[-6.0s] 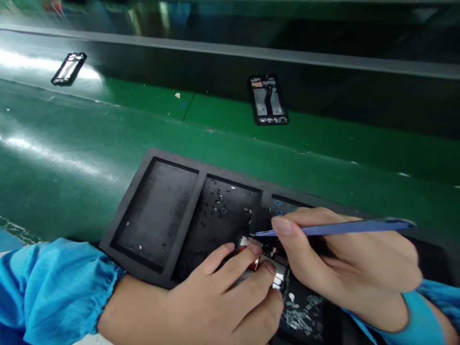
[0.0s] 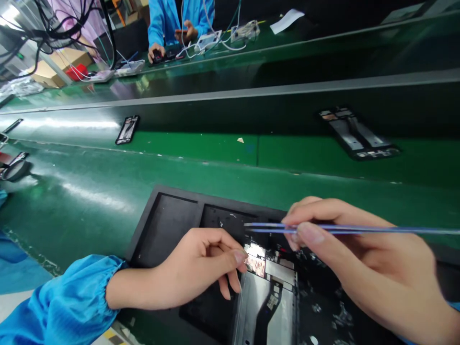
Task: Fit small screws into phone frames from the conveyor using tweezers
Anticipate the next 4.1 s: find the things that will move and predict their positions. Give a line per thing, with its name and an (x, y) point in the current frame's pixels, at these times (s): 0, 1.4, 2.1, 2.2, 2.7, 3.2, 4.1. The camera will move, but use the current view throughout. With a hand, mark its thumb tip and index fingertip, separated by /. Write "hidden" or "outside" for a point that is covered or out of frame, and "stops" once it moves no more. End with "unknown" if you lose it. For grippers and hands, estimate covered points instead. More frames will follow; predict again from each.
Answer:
blue tweezers: (349, 230) (297, 208) (284, 200) (301, 202) (329, 243) (328, 246) (325, 242)
left hand: (253, 255)/(245, 270) (240, 292)/(239, 302) (244, 283)/(250, 300) (244, 283)/(254, 300) (244, 283)/(260, 304) (243, 282)/(262, 299) (244, 284)/(263, 300)
right hand: (289, 223)/(284, 229) (268, 206)/(274, 225) (260, 204)/(274, 226) (273, 206)/(278, 224) (281, 238)/(273, 242) (277, 238)/(270, 242) (277, 238)/(268, 242)

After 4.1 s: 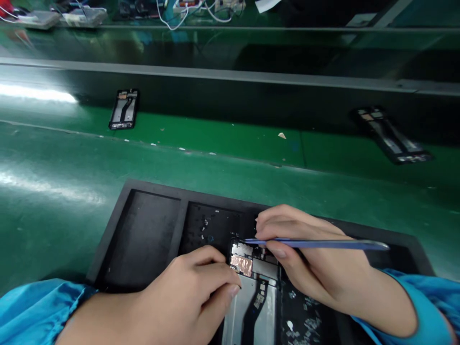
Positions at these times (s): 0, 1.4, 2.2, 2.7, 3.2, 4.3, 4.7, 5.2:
blue tweezers: (315, 243) (314, 255) (333, 217) (297, 216) (292, 218) (291, 204) (291, 202) (283, 200)
left hand: (230, 285)/(248, 298) (232, 269)/(239, 282) (226, 285)/(238, 277) (222, 294)/(244, 255) (218, 293)/(245, 244) (222, 295)/(241, 246) (223, 295)/(240, 244) (235, 326)/(231, 255)
right hand: (266, 239)/(256, 244) (270, 262)/(262, 260) (289, 224)/(280, 231) (275, 222)/(261, 230) (274, 223)/(265, 232) (278, 209)/(262, 216) (277, 205)/(263, 214) (274, 200)/(260, 217)

